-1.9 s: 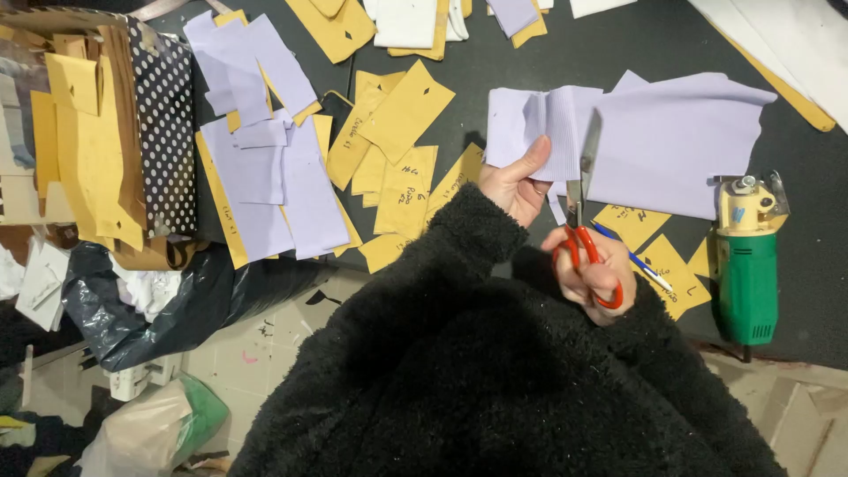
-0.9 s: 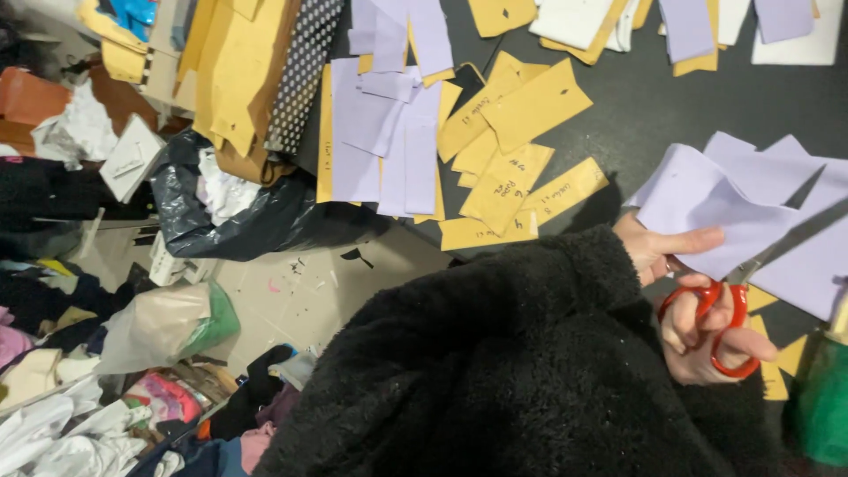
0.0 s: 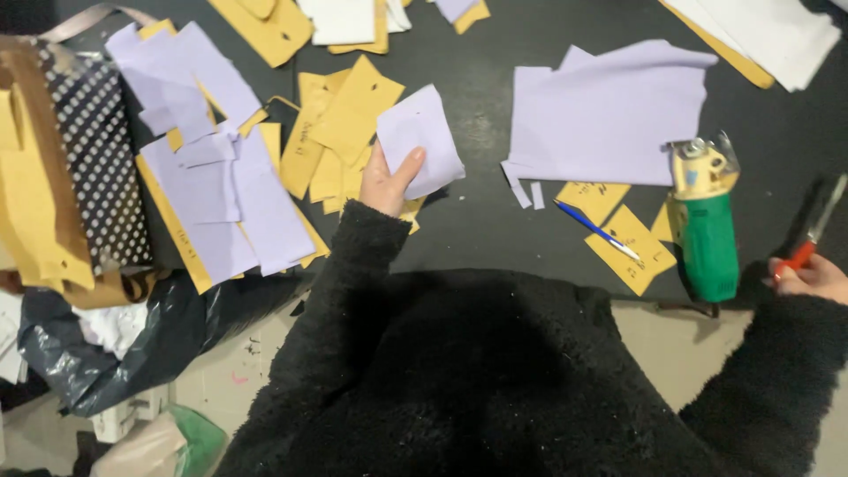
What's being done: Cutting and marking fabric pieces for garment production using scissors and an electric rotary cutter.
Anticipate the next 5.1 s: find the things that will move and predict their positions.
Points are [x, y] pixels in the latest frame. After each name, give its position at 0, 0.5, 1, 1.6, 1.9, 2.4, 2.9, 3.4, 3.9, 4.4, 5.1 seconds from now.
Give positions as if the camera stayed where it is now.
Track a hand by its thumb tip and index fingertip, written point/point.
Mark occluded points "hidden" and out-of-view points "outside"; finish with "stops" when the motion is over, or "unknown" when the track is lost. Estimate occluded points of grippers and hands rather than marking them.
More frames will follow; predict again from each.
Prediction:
red-handled scissors: [808, 241] [745, 264] hidden hidden hidden hidden hidden [774, 208] stops
green electric rotary cutter: [705, 221] [705, 221] [705, 221] [705, 221] [705, 221] [705, 221] [705, 221] [705, 221] [697, 192] [744, 180] [734, 178]
blue pen: [598, 231] [598, 231] [598, 231] [598, 231] [598, 231] [598, 231] [598, 231] [598, 231] [598, 231] [598, 231] [595, 211]
small lavender fabric piece: [420, 139] [465, 183] [358, 203] [217, 182] [233, 151] [233, 151] [322, 147] [391, 55] [392, 67] stops
yellow cuff pattern marked 4 #6: [346, 194] [346, 194] [346, 194] [350, 193] [351, 192] [354, 191] [365, 188] [376, 99] [369, 108] stops
large yellow pattern with diamond hole: [356, 109] [356, 109] [356, 109] [356, 109] [351, 92] [320, 140] stops
small lavender fabric scraps: [523, 188] [523, 188] [523, 188] [523, 188] [523, 188] [523, 188] [523, 188] [523, 188] [520, 194] [521, 193] [502, 210]
left hand: [420, 151]/[410, 125] [491, 196]/[479, 141] [423, 217]/[419, 175] [317, 160]/[293, 150] [326, 112]/[291, 107] [351, 233]/[352, 222] [358, 203]/[326, 194] [374, 111]/[343, 68] [508, 185]/[510, 162] [507, 177]/[508, 159] [498, 210]/[491, 199]
right hand: [795, 266]/[812, 258] [692, 198]/[702, 186] [459, 172]/[461, 148] [375, 141]/[371, 123] [384, 153]/[376, 134] [420, 143]/[418, 129] [518, 147]/[518, 133] [645, 195]/[651, 186] [674, 231]/[721, 213] [701, 218]/[745, 197] [600, 222]/[609, 217]

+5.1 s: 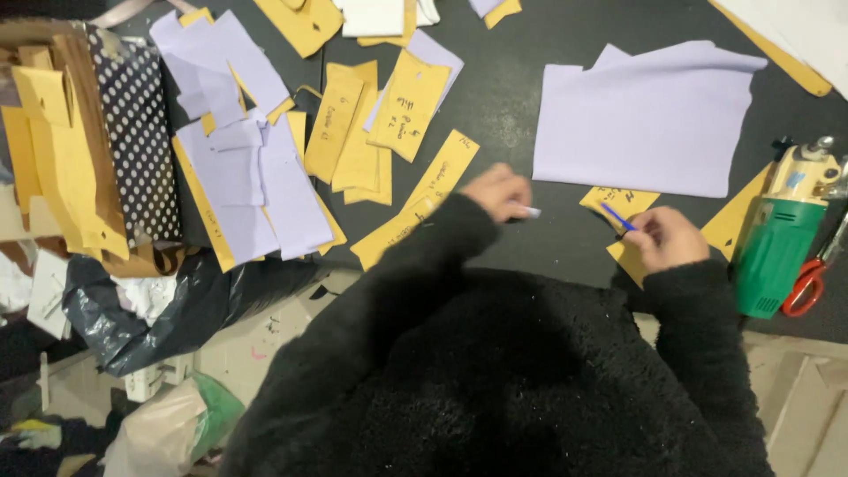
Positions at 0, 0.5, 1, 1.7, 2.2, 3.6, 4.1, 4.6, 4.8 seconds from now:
blue pen: [623, 221] [747, 189] [720, 206] [532, 261] [479, 232] [759, 54] [730, 55] [728, 107] [734, 196]
large folded lavender fabric: [643, 122] [643, 122] [643, 122] [643, 122] [643, 122] [633, 135] [630, 136] [626, 145] [622, 167]
yellow cuff pattern marked M: [617, 203] [617, 203] [617, 203] [540, 204] [454, 211] [475, 213] stops
small lavender fabric scraps: [527, 212] [152, 322] hidden hidden hidden hidden hidden hidden hidden
left hand: [523, 212]/[517, 201] [155, 300]/[147, 311] [206, 293]/[173, 283] [458, 230]/[463, 222] [444, 227]/[451, 216] [584, 103]/[572, 73] [601, 105]/[599, 88] [586, 144]/[599, 112] [556, 203]/[554, 190]
right hand: [631, 231]/[642, 226] [717, 195]/[725, 194] [704, 213]/[698, 209] [553, 251]/[530, 219] [498, 232]/[474, 214] [721, 86]/[737, 87] [692, 99]/[718, 73] [692, 150]/[712, 138] [702, 242]/[715, 224]

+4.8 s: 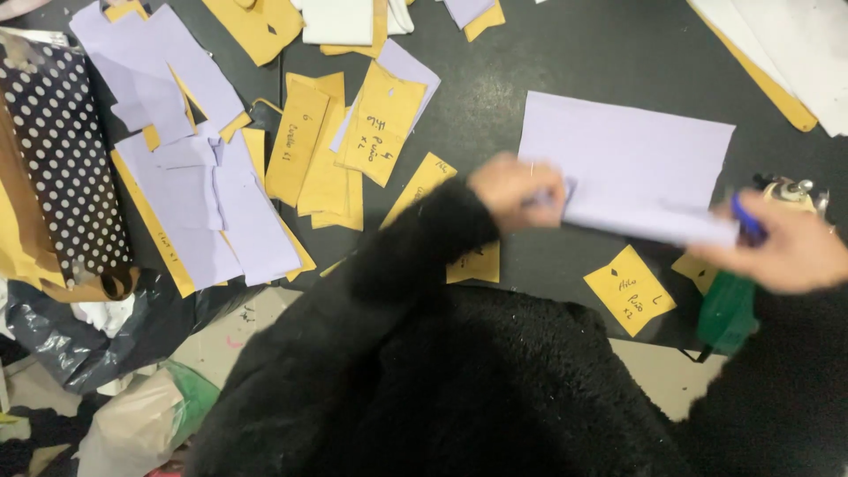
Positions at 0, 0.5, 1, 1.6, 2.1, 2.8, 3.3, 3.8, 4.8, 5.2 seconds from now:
green electric rotary cutter: [742, 285] [742, 285] [742, 285] [742, 285] [742, 285] [742, 285] [771, 204] [810, 214] [736, 290] [736, 290]
blue pen: [747, 221] [760, 132] [751, 105] [806, 180] [664, 244] [617, 152] [809, 197] [826, 234] [669, 213] [614, 181]
large folded lavender fabric: [629, 179] [611, 170] [609, 167] [613, 159] [628, 144] stops
yellow cuff pattern marked L: [629, 289] [629, 289] [629, 289] [629, 289] [633, 266] [556, 172] [549, 162] stops
left hand: [559, 222]/[557, 207] [534, 150]/[534, 129] [529, 129]/[523, 103] [519, 123]/[521, 97] [557, 198]/[558, 125] [462, 176]/[470, 160] [443, 183]/[446, 176] [469, 189]/[475, 182] [463, 206]/[464, 195] [471, 248]/[466, 238]
right hand: [704, 255]/[718, 234] [704, 173]/[709, 161] [709, 127]/[714, 128] [748, 179]/[766, 165] [622, 268]/[658, 247] [574, 159]/[590, 145] [729, 219]/[816, 203] [764, 242]/[841, 234] [664, 230]/[693, 202] [617, 183]/[613, 182]

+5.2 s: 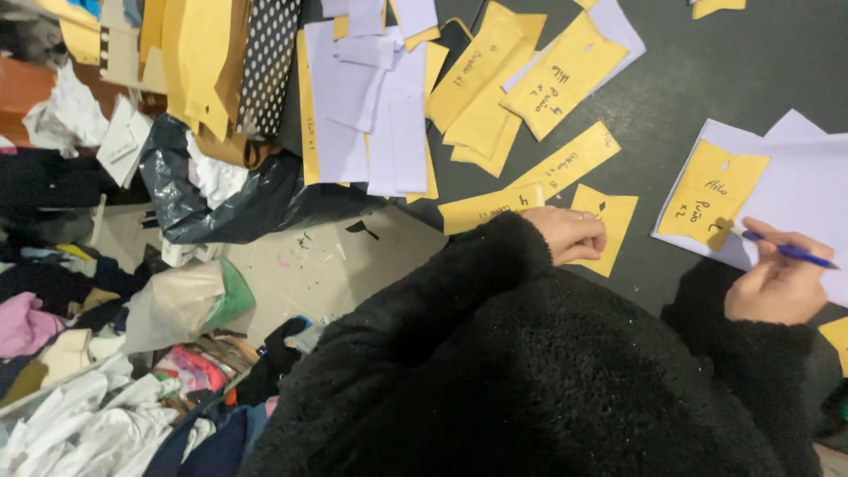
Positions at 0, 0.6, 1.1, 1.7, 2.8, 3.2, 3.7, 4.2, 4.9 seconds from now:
blue pen: [787, 249] [800, 268] [790, 267] [794, 263] [786, 267] stops
yellow collar pattern strip marked 4: [490, 208] [490, 208] [490, 208] [527, 214] [529, 219] [532, 220] [538, 222] stops
left hand: [595, 259]/[592, 248] [549, 173]/[543, 167] [550, 178]/[544, 172] [509, 221]/[505, 193] [510, 225]/[508, 198] stops
right hand: [788, 252]/[786, 250] [787, 261]/[784, 263] [769, 255]/[769, 258] stops

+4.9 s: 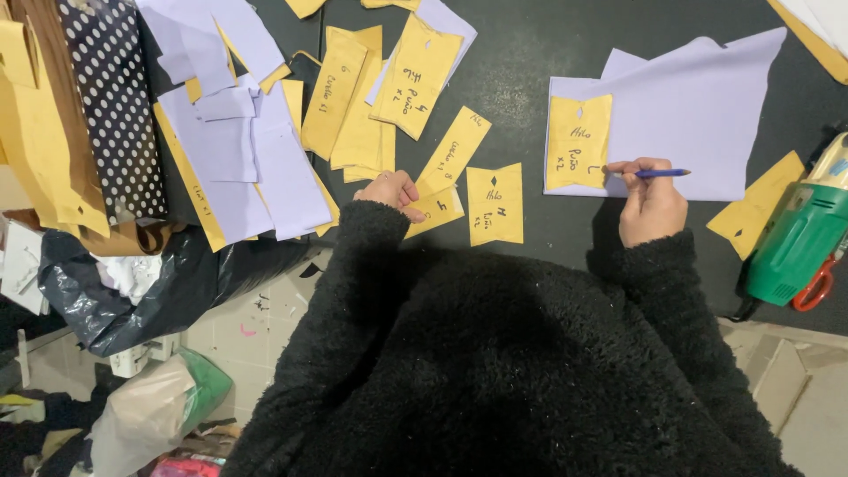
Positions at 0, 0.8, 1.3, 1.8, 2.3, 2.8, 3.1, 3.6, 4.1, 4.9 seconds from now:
blue pen: [649, 174] [652, 171] [652, 172] [655, 172] [652, 173] [652, 172] [652, 173] [652, 173] [661, 170] [767, 176]
yellow cuff pattern marked L: [579, 142] [579, 142] [579, 142] [579, 142] [579, 142] [579, 142] [579, 142] [579, 142] [579, 142] [690, 178]
yellow collar pattern strip marked 4: [433, 211] [434, 210] [436, 209] [436, 208] [436, 209] [436, 209] [436, 209] [436, 210] [435, 206] [565, 142]
left hand: [419, 222]/[407, 200] [420, 222]/[408, 200] [420, 221]/[408, 198] [420, 221]/[409, 198] [421, 223]/[409, 199] [420, 222]/[409, 200] [420, 223]/[409, 200] [420, 223]/[409, 200] [419, 220]/[408, 201] [554, 135]/[539, 126]
right hand: [631, 170]/[635, 168] [633, 171]/[635, 169] [634, 169]/[636, 170] [637, 174]/[639, 173] [634, 171]/[635, 173] [635, 171]/[635, 175] [633, 171]/[635, 171] [634, 171]/[636, 170] [645, 170]/[642, 169] [702, 203]/[728, 205]

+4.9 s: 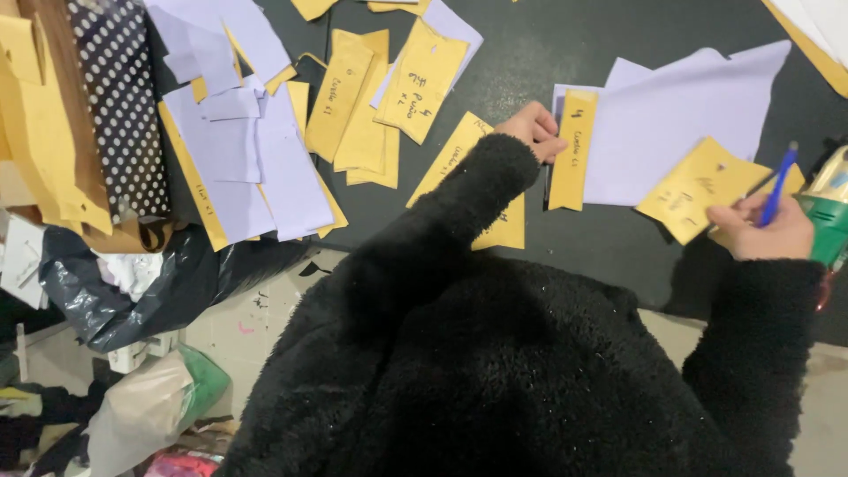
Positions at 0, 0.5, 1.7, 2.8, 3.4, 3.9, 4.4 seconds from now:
green electric rotary cutter: [824, 212] [824, 212] [824, 212] [824, 212] [824, 212] [752, 247] [671, 285]
blue pen: [776, 189] [712, 159] [620, 145] [668, 234] [667, 222] stops
yellow collar pattern strip marked 4: [572, 150] [566, 152] [573, 151] [557, 96] [372, 70] [353, 101] [386, 220]
yellow collar pattern strip marked 6: [338, 98] [338, 98] [338, 98] [338, 98] [338, 98] [312, 108] hidden
left hand: [561, 142]/[547, 133] [560, 141]/[546, 126] [572, 180]/[584, 111] [506, 139]/[527, 107] [369, 100]/[317, 50] [344, 95]/[292, 64] [390, 206]/[398, 188]
right hand: [709, 214]/[736, 216] [716, 189]/[750, 162] [614, 149]/[614, 126] [650, 251]/[678, 257] [761, 239]/[770, 235] unknown

